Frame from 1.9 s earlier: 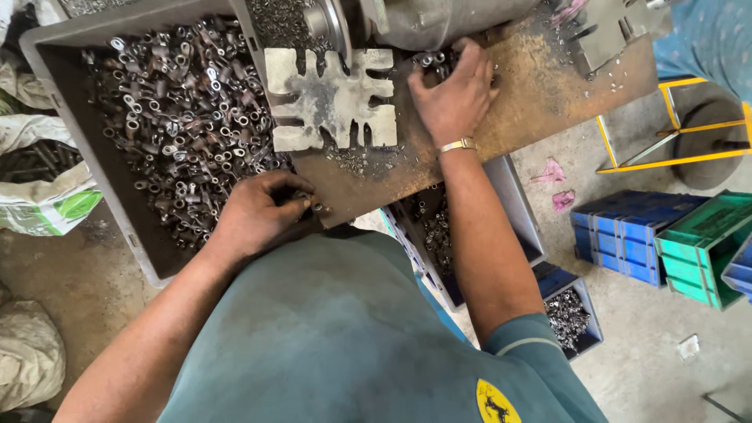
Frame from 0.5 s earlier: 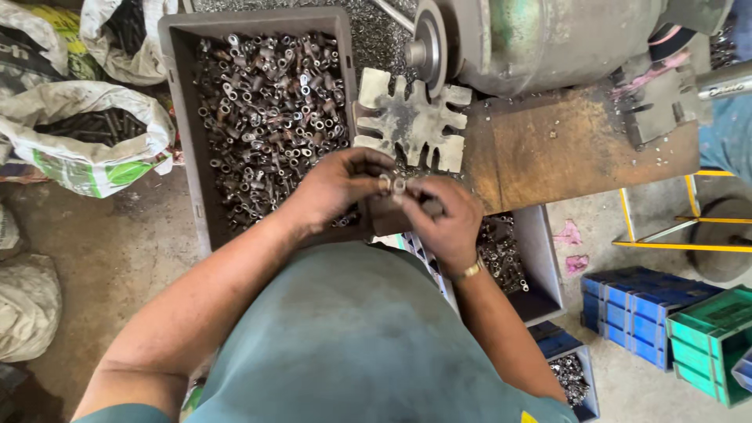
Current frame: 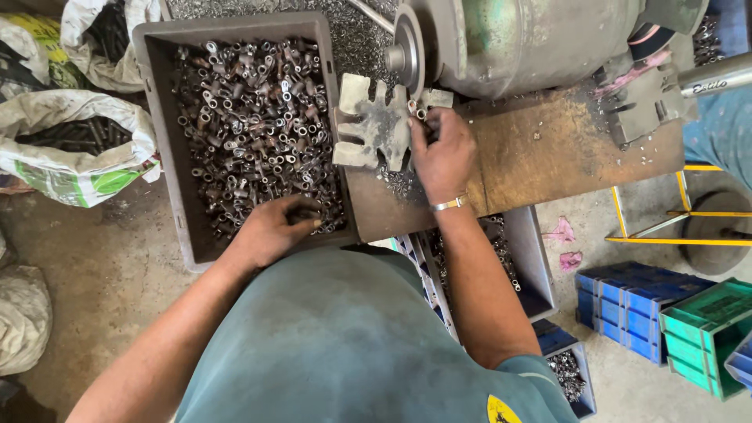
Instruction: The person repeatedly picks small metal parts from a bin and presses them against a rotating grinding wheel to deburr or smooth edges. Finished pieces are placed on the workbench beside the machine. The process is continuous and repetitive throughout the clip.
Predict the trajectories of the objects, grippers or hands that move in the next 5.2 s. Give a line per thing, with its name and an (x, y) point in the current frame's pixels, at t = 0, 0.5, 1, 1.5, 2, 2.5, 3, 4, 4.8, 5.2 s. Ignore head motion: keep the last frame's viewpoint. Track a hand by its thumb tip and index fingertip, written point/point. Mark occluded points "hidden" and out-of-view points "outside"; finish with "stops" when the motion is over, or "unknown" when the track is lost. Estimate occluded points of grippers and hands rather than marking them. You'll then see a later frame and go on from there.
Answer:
small metal eye fitting: (421, 115) (426, 108) (407, 144) (438, 143) (480, 136) (480, 136) (480, 136) (480, 136) hidden hidden
small metal eye fitting: hidden hidden hidden hidden (286, 189) (426, 129) (426, 109) (479, 111) hidden hidden
small metal eye fitting: hidden hidden hidden hidden hidden hidden hidden (412, 138) (423, 106) (450, 129)
left hand: (317, 224)/(316, 207) (302, 236)/(300, 222) (223, 192)/(220, 192) (213, 199)/(214, 194) (282, 188)/(274, 177) (266, 209)/(244, 209) (256, 226)/(233, 212) (332, 177)/(325, 163) (293, 209)/(289, 196) (389, 415)/(409, 372)
right hand: (413, 119)/(433, 115) (414, 110)/(434, 105) (414, 156)/(424, 151) (442, 152)/(457, 147) (356, 199)/(369, 174) (413, 133)/(435, 116) (417, 114)/(441, 109) (404, 147)/(422, 134) (411, 110)/(434, 108) (446, 136)/(466, 131)

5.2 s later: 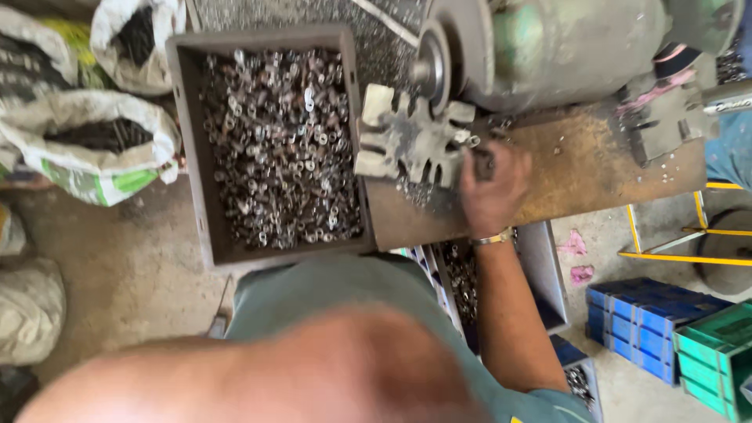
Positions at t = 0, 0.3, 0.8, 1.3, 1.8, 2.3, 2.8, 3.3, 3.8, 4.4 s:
small metal eye fitting: hidden hidden hidden hidden (394, 184) (442, 128) (443, 119) (438, 133) (443, 119) hidden
small metal eye fitting: hidden hidden hidden hidden hidden hidden hidden hidden (301, 215) (396, 190)
left hand: outside/(434, 388) (437, 391)/(458, 371) (283, 187)/(283, 190) (281, 225)/(289, 215) (375, 190)/(371, 165) (348, 242)/(342, 221) (336, 237)/(332, 211) (337, 236)/(333, 217) (316, 220)/(316, 209) (381, 193)/(388, 177)
right hand: (466, 149)/(486, 144) (452, 173)/(468, 167) (457, 193)/(468, 190) (426, 186)/(434, 182) (411, 180)/(423, 164) (430, 133)/(452, 129) (433, 123)/(457, 121) (430, 141)/(451, 138) (436, 125)/(458, 123) (400, 209)/(416, 185)

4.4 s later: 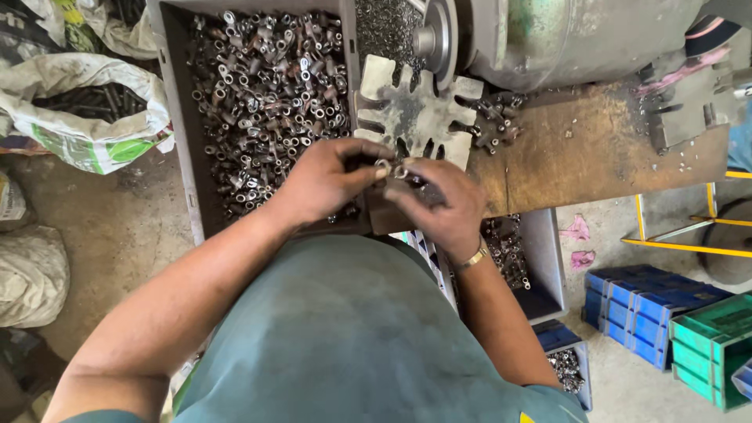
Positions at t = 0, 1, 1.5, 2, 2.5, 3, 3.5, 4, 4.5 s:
small metal eye fitting: (394, 170) (453, 97) (431, 138) (453, 148) (446, 94) (443, 144) hidden hidden hidden
small metal eye fitting: hidden hidden hidden hidden hidden (311, 139) (378, 172) (397, 169) (388, 166)
left hand: (378, 173)/(387, 156) (328, 207)/(325, 194) (335, 153)/(332, 132) (333, 151)/(326, 133) (318, 166)/(339, 133) (324, 145)/(326, 132) (378, 161)/(371, 158) (360, 149)/(354, 147) (387, 140)/(402, 124)
right hand: (398, 191)/(416, 166) (442, 101)/(467, 98) (434, 147)/(446, 146) (454, 155)/(467, 154) (433, 101)/(458, 93) (430, 146)/(443, 145) (393, 186)/(393, 184) (411, 186)/(413, 182) (373, 193)/(403, 159)

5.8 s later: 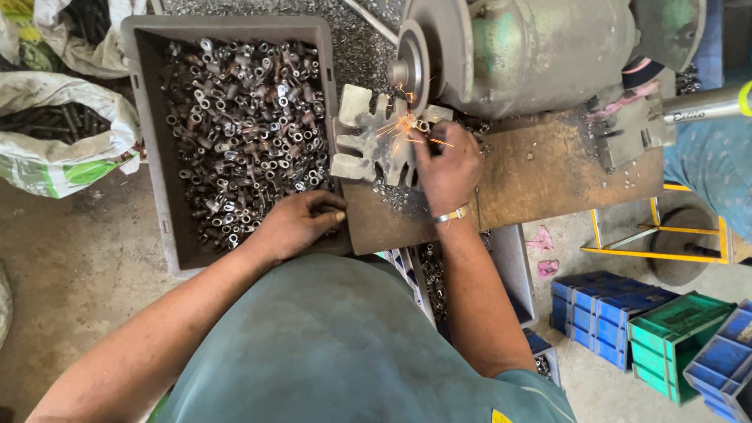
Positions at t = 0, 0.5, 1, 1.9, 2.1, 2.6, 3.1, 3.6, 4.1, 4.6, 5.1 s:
small metal eye fitting: (423, 127) (406, 127) (406, 172) hidden hidden hidden hidden hidden hidden hidden hidden
small metal eye fitting: hidden hidden hidden (412, 136) (418, 129) (428, 127) (408, 162) hidden hidden hidden hidden
small metal eye fitting: hidden hidden hidden hidden hidden hidden hidden (375, 176) (424, 131) (427, 129) (413, 133)
left hand: (340, 218)/(340, 208) (312, 220)/(307, 209) (232, 159)/(234, 154) (312, 216)/(300, 202) (312, 221)/(302, 209) (297, 214)/(287, 203) (307, 182)/(319, 158) (363, 191)/(366, 165) (326, 239)/(332, 227) (333, 246)/(335, 232) (328, 239)/(326, 223)
right hand: (412, 131)/(438, 131) (400, 133)/(420, 133) (407, 174)/(419, 171) (406, 142)/(427, 133) (410, 133)/(430, 131) (414, 125)/(436, 122) (411, 168)/(424, 168) (383, 185)/(401, 168) (414, 136)/(433, 137) (416, 130)/(440, 128) (406, 140)/(419, 136)

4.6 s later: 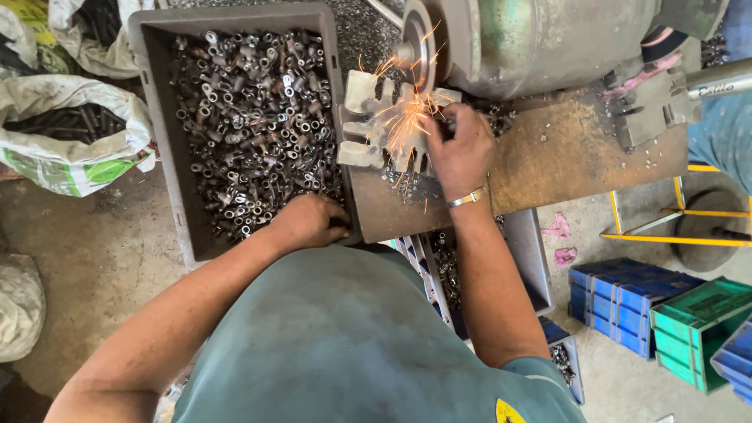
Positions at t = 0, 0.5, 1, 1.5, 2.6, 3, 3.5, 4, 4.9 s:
small metal eye fitting: (436, 113) (421, 117) (458, 132) hidden hidden hidden hidden hidden hidden
small metal eye fitting: hidden hidden (334, 211) (358, 181) (434, 105) (446, 133) hidden hidden hidden
small metal eye fitting: hidden hidden hidden hidden hidden hidden (383, 167) (430, 113) (435, 109)
left hand: (344, 236)/(346, 222) (339, 229)/(337, 213) (341, 211)/(344, 201) (361, 197)/(363, 142) (324, 214)/(313, 199) (313, 200)/(315, 186) (356, 164)/(360, 130) (333, 212)/(332, 193) (320, 206)/(317, 188)
right hand: (424, 115)/(449, 112) (414, 125)/(427, 120) (454, 138)/(473, 137) (358, 210)/(369, 168) (427, 109)/(450, 105) (438, 127)/(458, 122) (382, 177)/(399, 155) (421, 121)/(440, 119) (424, 112)/(448, 108)

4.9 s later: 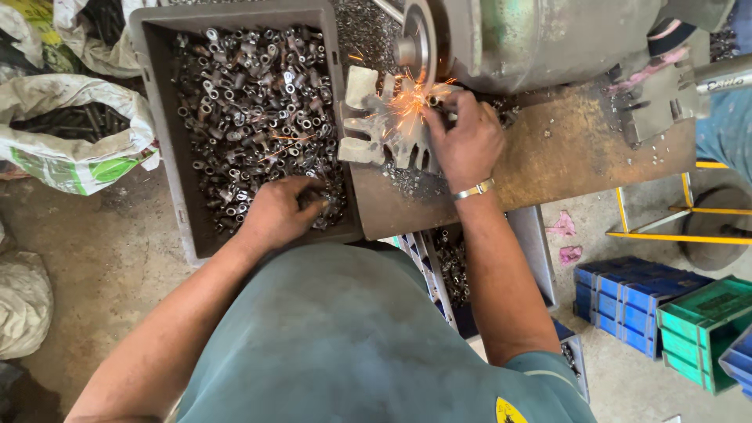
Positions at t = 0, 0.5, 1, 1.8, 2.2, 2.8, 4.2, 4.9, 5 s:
small metal eye fitting: (437, 105) (415, 132) (415, 162) hidden hidden hidden hidden hidden hidden
small metal eye fitting: hidden hidden hidden (351, 181) (406, 151) (433, 106) (426, 121) (408, 106) (401, 132)
small metal eye fitting: hidden hidden hidden hidden hidden hidden (329, 167) (316, 192) (320, 175)
left hand: (322, 203)/(319, 185) (276, 180)/(273, 166) (279, 160)/(274, 139) (349, 132)/(337, 161) (345, 156)/(339, 178) (325, 208)/(309, 196) (318, 168)/(325, 160) (315, 189)/(324, 187) (322, 185)/(328, 185)
right hand: (426, 108)/(450, 104) (415, 138)/(431, 133) (417, 165)/(428, 164) (329, 211)/(345, 173) (392, 152)/(410, 137) (423, 107)/(446, 105) (423, 133)/(441, 121) (407, 116)/(423, 111) (404, 136)/(414, 136)

